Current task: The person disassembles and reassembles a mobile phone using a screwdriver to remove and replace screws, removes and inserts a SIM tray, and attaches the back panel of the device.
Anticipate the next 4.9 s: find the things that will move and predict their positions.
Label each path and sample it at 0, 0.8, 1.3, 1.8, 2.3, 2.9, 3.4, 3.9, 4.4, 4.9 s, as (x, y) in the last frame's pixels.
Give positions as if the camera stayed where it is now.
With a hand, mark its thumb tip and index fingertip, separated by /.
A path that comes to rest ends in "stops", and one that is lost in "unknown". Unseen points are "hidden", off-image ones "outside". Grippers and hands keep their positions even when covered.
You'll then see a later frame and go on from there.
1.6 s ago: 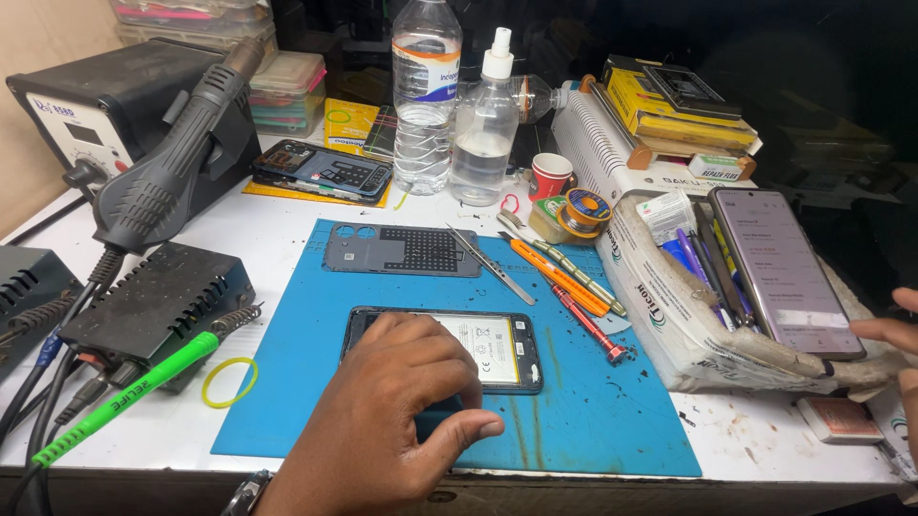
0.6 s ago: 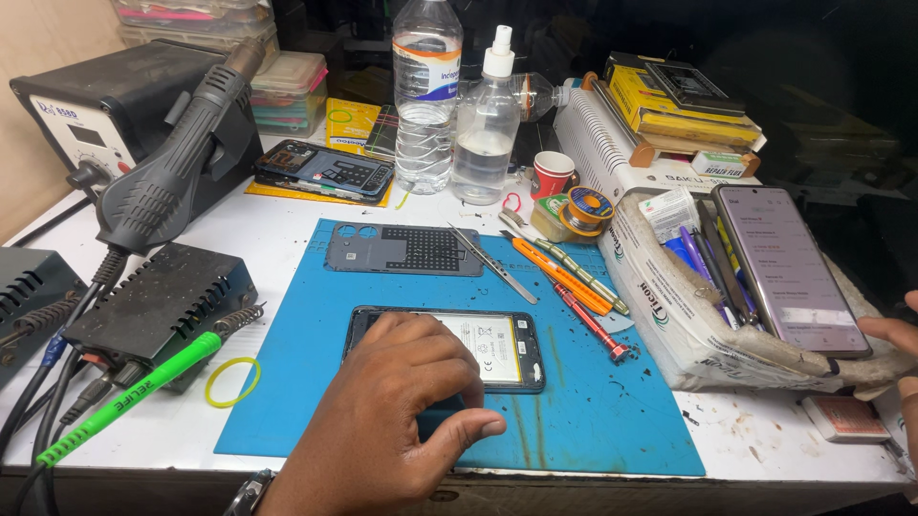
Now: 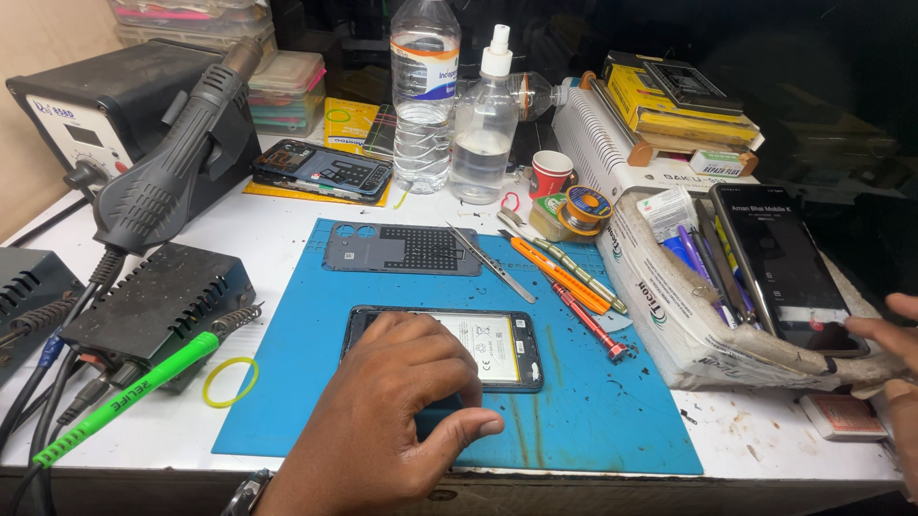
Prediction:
red precision screwdriver: (587, 321) (587, 321) (606, 277) (553, 269) (491, 226) (493, 227) (556, 245) (629, 342) (624, 347) (620, 348)
left hand: (498, 428)/(458, 414) (484, 397)/(455, 394) (452, 362)/(437, 366) (403, 321)/(398, 314) (395, 320)/(387, 313) (396, 321)/(391, 315) stops
right hand: (863, 364)/(858, 334) (617, 350)/(626, 313) (629, 274)/(638, 267) (539, 258)/(554, 239) (485, 225)/(506, 203) (490, 226)/(509, 207) (547, 250)/(576, 219) (624, 339)/(669, 289) (618, 348)/(656, 296) (616, 347)/(651, 296)

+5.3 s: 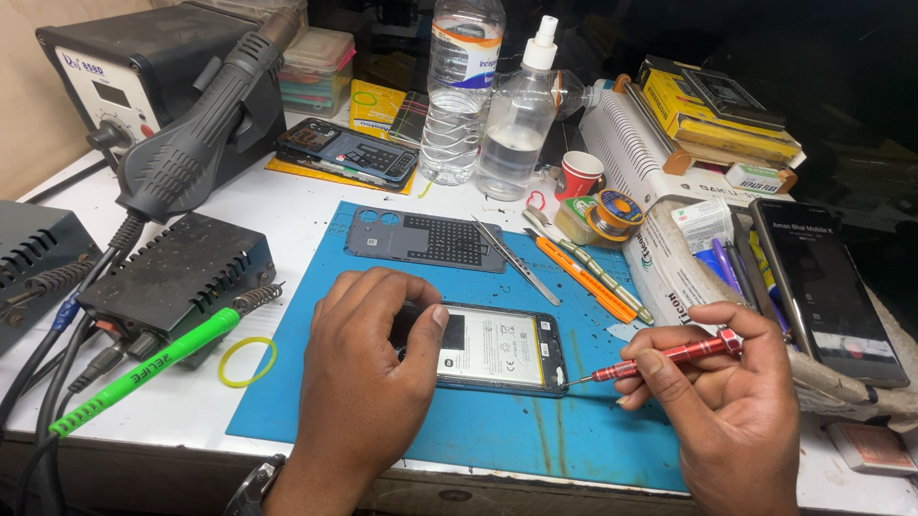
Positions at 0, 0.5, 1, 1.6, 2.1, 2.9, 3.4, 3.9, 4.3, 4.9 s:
red precision screwdriver: (663, 360) (660, 363) (662, 363) (664, 361) (633, 346) (594, 325) (594, 329) (596, 335) (602, 332) (603, 325)
right hand: (655, 357)/(694, 310) (653, 359)/(695, 313) (655, 358)/(696, 313) (655, 357)/(699, 313) (615, 357)/(639, 309) (563, 348)/(588, 299) (562, 345)/(592, 310) (554, 357)/(586, 302) (562, 340)/(591, 307) (563, 339)/(599, 306)

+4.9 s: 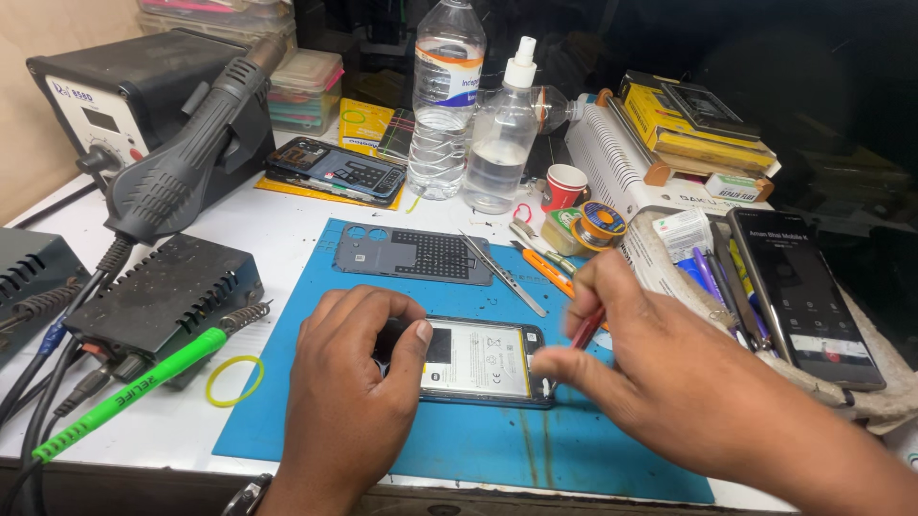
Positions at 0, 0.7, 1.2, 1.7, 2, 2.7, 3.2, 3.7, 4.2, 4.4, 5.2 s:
red precision screwdriver: (582, 335) (564, 338) (597, 276) (496, 230) (490, 233) (498, 236) (477, 271) (471, 274) (473, 274) (458, 273) (392, 270)
left hand: (420, 326)/(414, 329) (420, 329)/(416, 332) (374, 338)/(365, 302) (348, 399)/(353, 293) (351, 399)/(348, 296) (354, 395)/(350, 297) (348, 393)/(349, 296) stops
right hand: (544, 350)/(578, 317) (580, 364)/(565, 320) (566, 286)/(600, 257) (480, 238)/(513, 212) (475, 241)/(504, 217) (484, 246)/(520, 218) (466, 285)/(505, 245) (461, 288)/(497, 248) (461, 287)/(496, 248) unknown

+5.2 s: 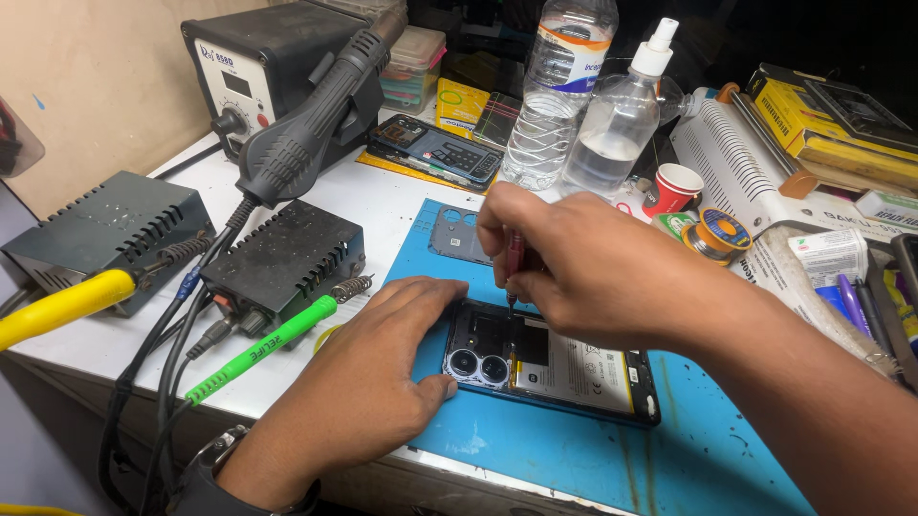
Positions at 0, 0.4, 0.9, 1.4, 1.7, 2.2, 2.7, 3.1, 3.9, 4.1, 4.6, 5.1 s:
red precision screwdriver: (514, 261) (515, 257) (538, 254) (534, 260) (526, 253) (552, 253) (599, 211) (588, 223) (646, 306) (629, 346) (606, 356) (604, 354)
right hand: (517, 278)/(506, 240) (490, 266)/(505, 231) (504, 266)/(535, 227) (502, 264)/(536, 226) (532, 271)/(519, 235) (543, 236)/(567, 207) (584, 215)/(619, 195) (572, 225)/(602, 204) (623, 318)/(682, 293) (623, 356)/(672, 324) (602, 367)/(647, 332) (599, 365)/(645, 332)

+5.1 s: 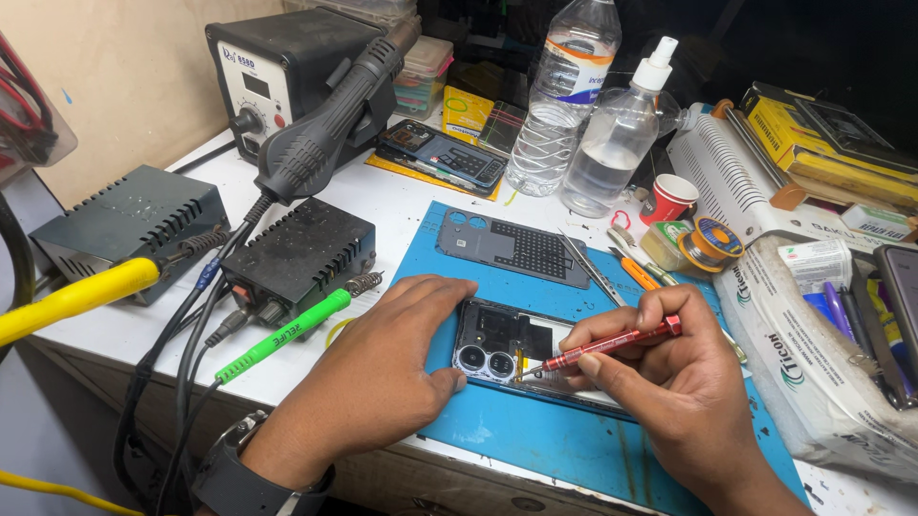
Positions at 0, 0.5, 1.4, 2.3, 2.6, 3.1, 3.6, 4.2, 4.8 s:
red precision screwdriver: (604, 347) (604, 349) (534, 321) (543, 316) (550, 316) (552, 315) (536, 327) (601, 227) (593, 233)
right hand: (599, 357)/(642, 326) (599, 361)/(642, 330) (502, 329)/(526, 299) (504, 333)/(536, 293) (510, 329)/(551, 288) (516, 334)/(551, 300) (529, 356)/(534, 316) (578, 231)/(616, 205) (575, 238)/(605, 217)

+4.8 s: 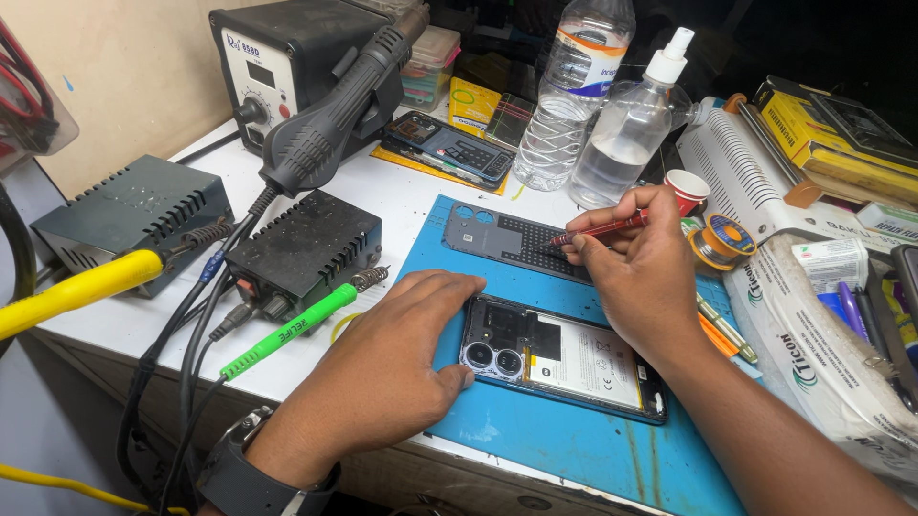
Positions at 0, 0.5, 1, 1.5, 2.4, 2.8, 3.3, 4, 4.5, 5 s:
red precision screwdriver: (604, 229) (576, 256) (563, 268) (561, 275) (560, 277) (559, 278) (561, 277) (549, 279) (551, 277) (542, 272)
left hand: (467, 375)/(473, 283) (465, 375)/(463, 265) (466, 379)/(464, 258) stops
right hand: (585, 234)/(617, 213) (566, 261)/(609, 233) (549, 277)/(595, 246) (545, 288)/(592, 256) (543, 290)/(590, 260) (544, 292)/(588, 260) (544, 292)/(589, 261) (534, 297)/(570, 267) (535, 294)/(576, 261) (522, 290)/(548, 253)

